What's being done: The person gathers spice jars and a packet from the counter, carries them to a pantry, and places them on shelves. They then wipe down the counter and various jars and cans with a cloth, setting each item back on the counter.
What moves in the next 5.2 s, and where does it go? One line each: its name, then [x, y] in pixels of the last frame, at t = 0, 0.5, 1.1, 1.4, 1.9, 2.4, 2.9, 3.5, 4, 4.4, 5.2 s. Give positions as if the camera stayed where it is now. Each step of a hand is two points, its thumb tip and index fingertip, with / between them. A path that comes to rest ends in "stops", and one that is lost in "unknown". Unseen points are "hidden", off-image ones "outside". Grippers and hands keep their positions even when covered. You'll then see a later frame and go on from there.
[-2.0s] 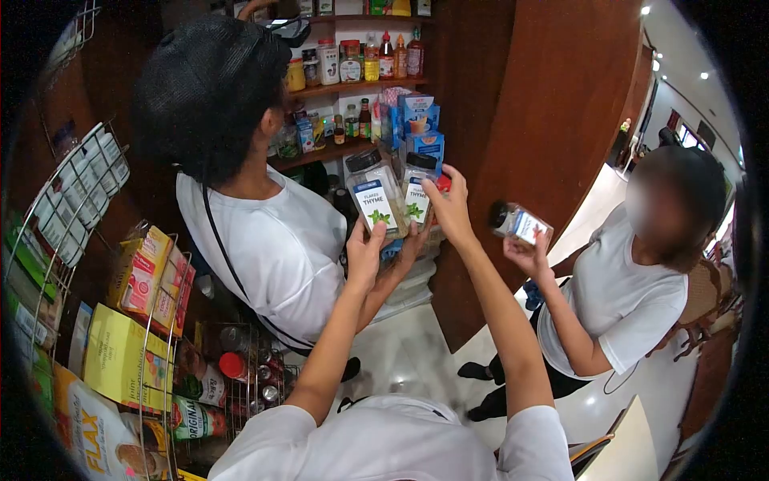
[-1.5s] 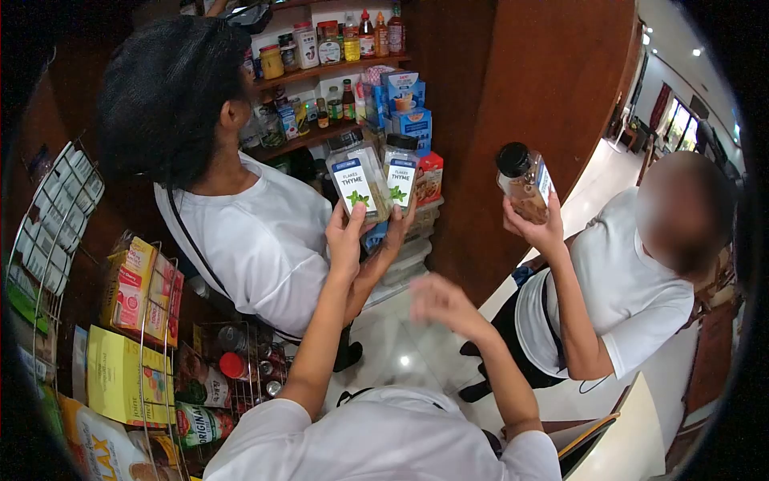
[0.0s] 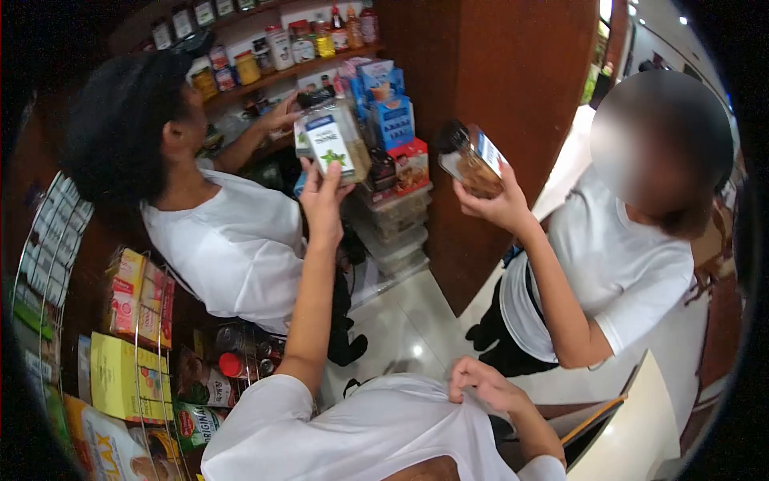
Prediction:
large thyme jar with black lid: [332, 142] [323, 127] [320, 130] [318, 132] [315, 138] [297, 106] hidden hidden hidden hidden hidden
left hand: [333, 160]/[332, 150] [329, 146]/[330, 141] [324, 147]/[328, 143] [322, 149]/[325, 145] [319, 154]/[318, 149] [309, 166]/[305, 150] [183, 195]/[174, 151] [149, 67]/[149, 67] [380, 299]/[421, 267] [509, 467]/[521, 469] outside
right hand: [481, 379]/[455, 381] [561, 344]/[541, 337] [492, 371]/[489, 357] [483, 371]/[482, 357] [483, 373]/[484, 358] [478, 375]/[481, 358] [478, 373]/[480, 359] [491, 384]/[494, 367] [501, 418]/[513, 405] unknown

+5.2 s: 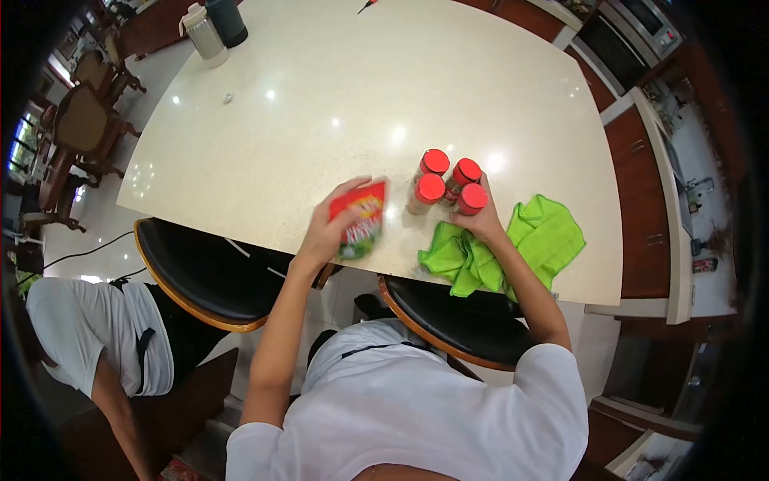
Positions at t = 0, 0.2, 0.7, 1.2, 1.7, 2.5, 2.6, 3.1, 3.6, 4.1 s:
red pickle relish packet: [358, 219] [409, 238] [428, 217] [379, 263] hidden hidden hidden hidden hidden hidden
bunch of red-capped spice jars: [447, 186] [445, 182] [442, 169] [382, 176] hidden hidden hidden hidden hidden hidden
left hand: [362, 212]/[367, 184] [409, 226]/[414, 164] [427, 205]/[403, 145] [377, 252]/[310, 175] unknown
right hand: [450, 213]/[463, 166] [449, 206]/[460, 160] [450, 200]/[443, 155] [436, 198]/[399, 175] [128, 465]/[121, 451] unknown

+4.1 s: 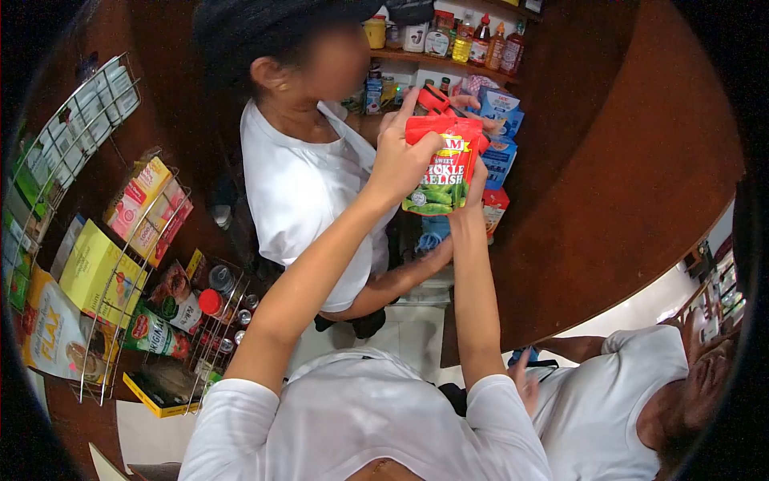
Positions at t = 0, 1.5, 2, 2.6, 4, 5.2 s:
red pickle relish packet: [441, 166] [392, 178] [389, 178] [332, 249] [440, 229] outside
bunch of red-capped spice jars: [445, 112] hidden hidden [384, 170] [390, 142] [390, 142]
left hand: [437, 137]/[414, 95] [371, 157]/[373, 147] [373, 158]/[377, 158] [307, 203]/[329, 201] [390, 254]/[391, 234] [374, 256]/[370, 247]
right hand: [469, 139]/[445, 122] [416, 150]/[405, 156] [411, 152]/[384, 158] [410, 134]/[385, 151] [435, 267]/[430, 251] outside

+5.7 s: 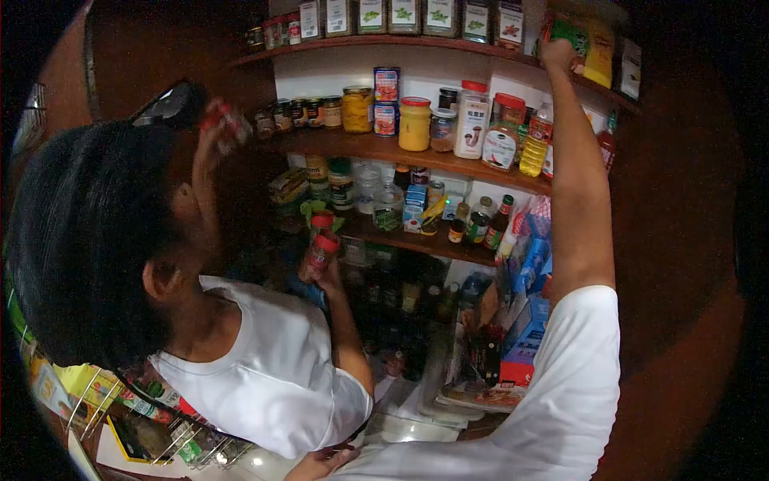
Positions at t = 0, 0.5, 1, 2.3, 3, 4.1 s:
left hand: [347, 450]/[347, 440] [334, 460]/[328, 453] outside unknown
right hand: [540, 36]/[547, 42] [529, 63]/[535, 48] outside unknown

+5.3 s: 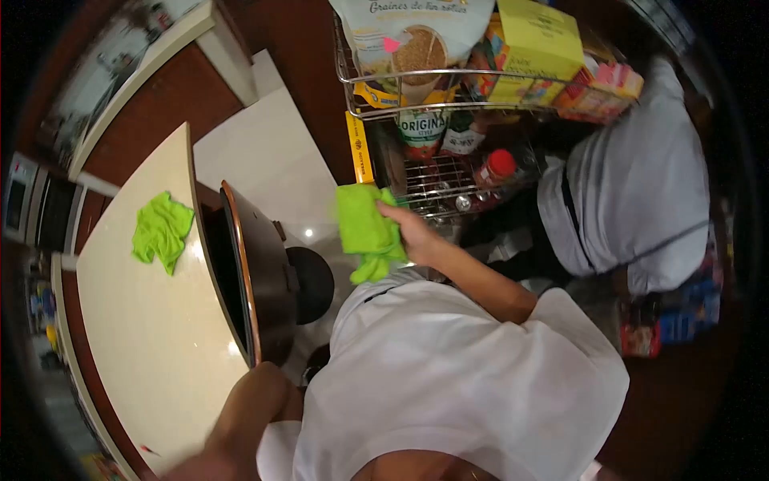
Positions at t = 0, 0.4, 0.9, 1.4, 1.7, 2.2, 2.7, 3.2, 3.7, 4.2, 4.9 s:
green cleaning cloth: [369, 228] [496, 194] [470, 192] [254, 144] [199, 241] [200, 147] [212, 196] [232, 190] [236, 215] [321, 228] [428, 218]
black and yellow curry box: [361, 150] [361, 153] [328, 152] [246, 225] [233, 248] [220, 265] [229, 279] [201, 261] [186, 269] [217, 242] [372, 152]
left hand: outside [389, 177]/[365, 171] [323, 173]/[320, 174] [198, 268]/[207, 235] [185, 289]/[190, 264] [196, 306]/[190, 298] [208, 287]/[200, 282] [158, 316]/[160, 277] [153, 320]/[154, 282] [166, 280]/[172, 251] [376, 157]/[355, 160]
right hand: [387, 194]/[368, 202] [508, 173]/[490, 173] [482, 174]/[466, 173] [258, 174]/[239, 146] [213, 262]/[186, 255] [191, 99]/[175, 117] [192, 197]/[186, 183] [221, 175]/[203, 174] [235, 218]/[226, 181] [318, 195]/[306, 200] [411, 203]/[405, 174]

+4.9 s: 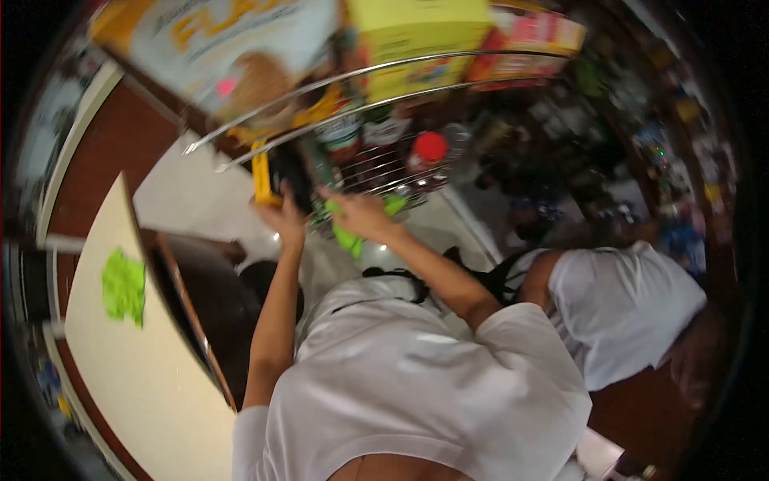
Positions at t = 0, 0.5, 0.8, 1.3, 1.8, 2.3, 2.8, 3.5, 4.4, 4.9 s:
green cleaning cloth: [354, 226] [227, 297] [169, 364] [175, 364] [176, 379] [147, 353] [183, 301] [160, 301] [174, 293] [176, 263]
black and yellow curry box: [279, 174] [261, 185] stops
left hand: [285, 178]/[267, 184] [177, 326]/[193, 313] [184, 439]/[185, 431] [259, 479]/[269, 478] [234, 453]/[237, 450] [206, 366]/[197, 354] [210, 344]/[189, 316] [207, 309]/[196, 289] [195, 302]/[179, 276] [182, 303]/[168, 287]
right hand: [334, 215]/[322, 185] [207, 261]/[196, 273] [142, 340]/[144, 366] [153, 358]/[167, 368] [146, 371]/[161, 387] [136, 324]/[134, 348] [173, 278]/[166, 286] [147, 315]/[146, 301] [142, 260]/[144, 269] [182, 224]/[163, 234]

